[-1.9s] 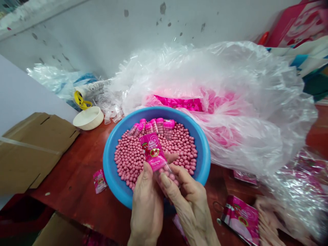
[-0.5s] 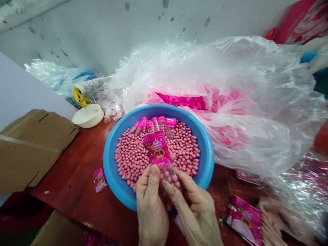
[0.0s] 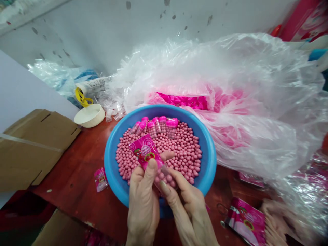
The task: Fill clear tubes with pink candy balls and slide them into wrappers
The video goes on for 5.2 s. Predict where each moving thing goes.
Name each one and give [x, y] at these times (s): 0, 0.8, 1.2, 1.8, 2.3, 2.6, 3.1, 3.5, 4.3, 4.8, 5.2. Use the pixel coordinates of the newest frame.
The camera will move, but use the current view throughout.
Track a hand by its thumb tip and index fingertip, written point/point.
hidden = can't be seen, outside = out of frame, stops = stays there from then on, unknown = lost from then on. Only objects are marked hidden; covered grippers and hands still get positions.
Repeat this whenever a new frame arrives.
clear tube of pink candy balls: [162, 176] [165, 177] [164, 176] [165, 187] [165, 192] [169, 187] [163, 175] [165, 182] [160, 182] [160, 180] [152, 184]
pink printed wrapper sleeve: [147, 152] [154, 151] [156, 151] [183, 163] [192, 174] [191, 167] [174, 153] [164, 156] [146, 155] [146, 158] [149, 156]
left hand: [155, 157]/[167, 153] [156, 165]/[165, 160] [161, 169]/[165, 162] [182, 189]/[171, 177] [182, 190]/[176, 192] [188, 193]/[175, 184] [164, 166]/[160, 158] [158, 164]/[154, 162] [154, 170]/[153, 167] [148, 170]/[153, 167] [144, 163]/[153, 161]
right hand: [163, 185]/[159, 169] [167, 176]/[157, 173] [168, 175]/[160, 166] [171, 169]/[171, 169] [164, 185]/[168, 179] [178, 170]/[176, 168] [175, 176]/[175, 161] [165, 188]/[161, 173] [166, 183]/[163, 166] [163, 192]/[161, 169] [158, 196]/[163, 174]

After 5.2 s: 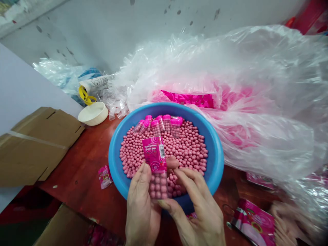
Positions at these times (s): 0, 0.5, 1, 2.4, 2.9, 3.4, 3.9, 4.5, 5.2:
clear tube of pink candy balls: [158, 183] [165, 182] [165, 181] [170, 184] [171, 184] [172, 186] [171, 180] [165, 180] [164, 177]
pink printed wrapper sleeve: [155, 154] [157, 156] [152, 153] [167, 154] [169, 154] [173, 157] [173, 153] [168, 154] [166, 151]
left hand: [149, 162]/[158, 160] [156, 168]/[161, 163] [160, 171]/[160, 168] [167, 167]/[171, 175] [167, 166]/[172, 168] [166, 166]/[168, 169] [175, 170]/[174, 161] [168, 168]/[161, 160] [169, 169]/[164, 158]
right hand: [165, 195]/[169, 173] [162, 191]/[157, 180] [180, 182]/[174, 171] [184, 170]/[178, 170] [184, 169]/[177, 176] [185, 176]/[179, 186] [186, 168]/[183, 179] [179, 176]/[174, 189] [179, 174]/[171, 168]

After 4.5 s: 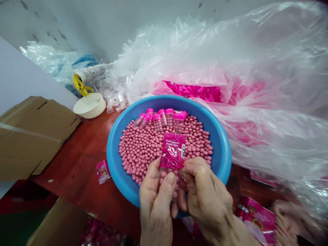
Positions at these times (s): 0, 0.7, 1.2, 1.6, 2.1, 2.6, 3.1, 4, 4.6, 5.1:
clear tube of pink candy balls: [170, 179] [169, 176] [168, 178] [165, 173] [171, 180] [167, 194] [162, 200] [169, 186] [170, 190] [167, 193]
pink printed wrapper sleeve: [173, 151] [171, 148] [173, 150] [162, 144] [156, 154] [153, 163] [151, 172] [156, 155] [154, 162] [143, 167]
left hand: [174, 167]/[165, 158] [175, 168]/[168, 154] [173, 168]/[166, 155] [163, 163]/[156, 155] [165, 167]/[166, 160] [153, 173]/[168, 171] [145, 174]/[168, 187] [155, 171]/[168, 166] [155, 178]/[163, 175] [150, 172]/[162, 160]
right hand: [185, 175]/[180, 190] [187, 174]/[178, 166] [181, 173]/[174, 180] [181, 180]/[177, 170] [173, 192]/[167, 176] [167, 207]/[165, 187] [162, 206]/[153, 185] [165, 198]/[163, 184] [168, 195]/[162, 193] [165, 194]/[157, 188]

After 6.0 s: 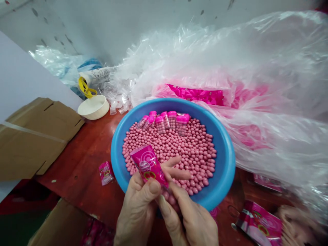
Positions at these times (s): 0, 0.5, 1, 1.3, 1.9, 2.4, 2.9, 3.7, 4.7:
clear tube of pink candy balls: [168, 193] [170, 193] [168, 189] [175, 183] [171, 191] [171, 191] [167, 180] [177, 181] [161, 173]
pink printed wrapper sleeve: [149, 166] [151, 162] [151, 164] [162, 154] [160, 158] [159, 158] [164, 151] [204, 165] [173, 153]
left hand: [160, 178]/[172, 179] [158, 177]/[172, 177] [172, 185]/[186, 180] [163, 176]/[155, 167] [156, 180]/[170, 168] [157, 181]/[170, 177] [170, 185]/[164, 166] [184, 184]/[187, 185] [163, 171]/[168, 180]
right hand: [167, 196]/[158, 176] [162, 199]/[162, 180] [167, 190]/[161, 172] [176, 172]/[173, 191] [173, 179]/[167, 199] [176, 178]/[165, 191] [176, 182]/[162, 180] [176, 170]/[176, 163] unknown

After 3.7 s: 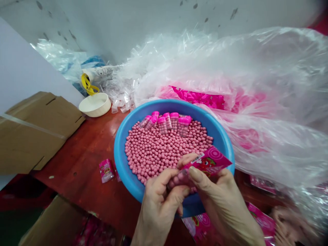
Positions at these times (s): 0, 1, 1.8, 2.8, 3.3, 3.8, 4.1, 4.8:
clear tube of pink candy balls: [180, 179] [165, 171] [174, 173] [176, 185] [164, 175] [145, 177] [112, 186] [110, 179]
pink printed wrapper sleeve: [208, 164] [177, 152] [194, 163] [175, 162] [160, 161] [137, 164] [108, 177] [108, 174]
left hand: [187, 182]/[190, 183] [167, 169]/[171, 177] [174, 178]/[170, 172] [160, 167]/[164, 157] [161, 158]/[172, 159] [143, 164]/[147, 159] [113, 178]/[109, 173] [123, 175]/[114, 165]

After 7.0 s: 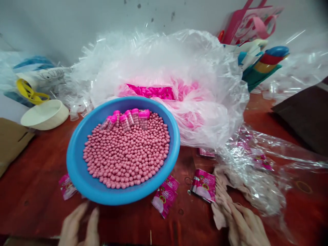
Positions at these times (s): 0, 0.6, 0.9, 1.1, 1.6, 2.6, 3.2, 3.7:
flat pink printed wrapper: [164, 200] [164, 200] [164, 200] [164, 200] [171, 205] [167, 203] [185, 209] [161, 177]

